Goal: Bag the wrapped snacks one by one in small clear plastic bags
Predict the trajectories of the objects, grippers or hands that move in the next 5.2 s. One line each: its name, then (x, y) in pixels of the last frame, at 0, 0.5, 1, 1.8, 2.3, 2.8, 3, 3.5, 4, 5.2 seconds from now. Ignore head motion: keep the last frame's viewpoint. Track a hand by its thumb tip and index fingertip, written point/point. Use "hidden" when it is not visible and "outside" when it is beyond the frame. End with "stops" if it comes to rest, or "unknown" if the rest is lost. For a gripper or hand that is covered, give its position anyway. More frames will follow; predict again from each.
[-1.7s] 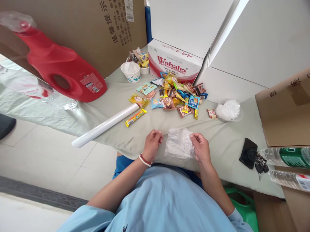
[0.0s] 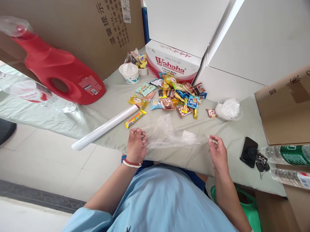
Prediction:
clear plastic bag: (172, 137) (163, 138) (159, 134) (175, 145) (171, 151) (171, 151) (172, 151) (174, 150) (174, 150) (172, 149)
large plain white box: (251, 53) (251, 53) (251, 53) (251, 53) (251, 53) (254, 53) (253, 51) (261, 53) (255, 54) (255, 54)
left hand: (143, 127)/(140, 131) (133, 129)/(132, 133) (134, 132)/(132, 135) (164, 138)/(166, 134) (156, 139)/(157, 131) (156, 140)/(157, 131) (156, 140)/(157, 131) (158, 139)/(158, 130) stops
right hand: (209, 139)/(209, 136) (193, 130)/(192, 132) (177, 140)/(173, 140) (193, 154)/(185, 155) (243, 121)/(243, 118) (235, 90)/(246, 93) (234, 91)/(245, 95) (237, 95)/(240, 93) (213, 92)/(222, 77) (206, 144)/(202, 139)

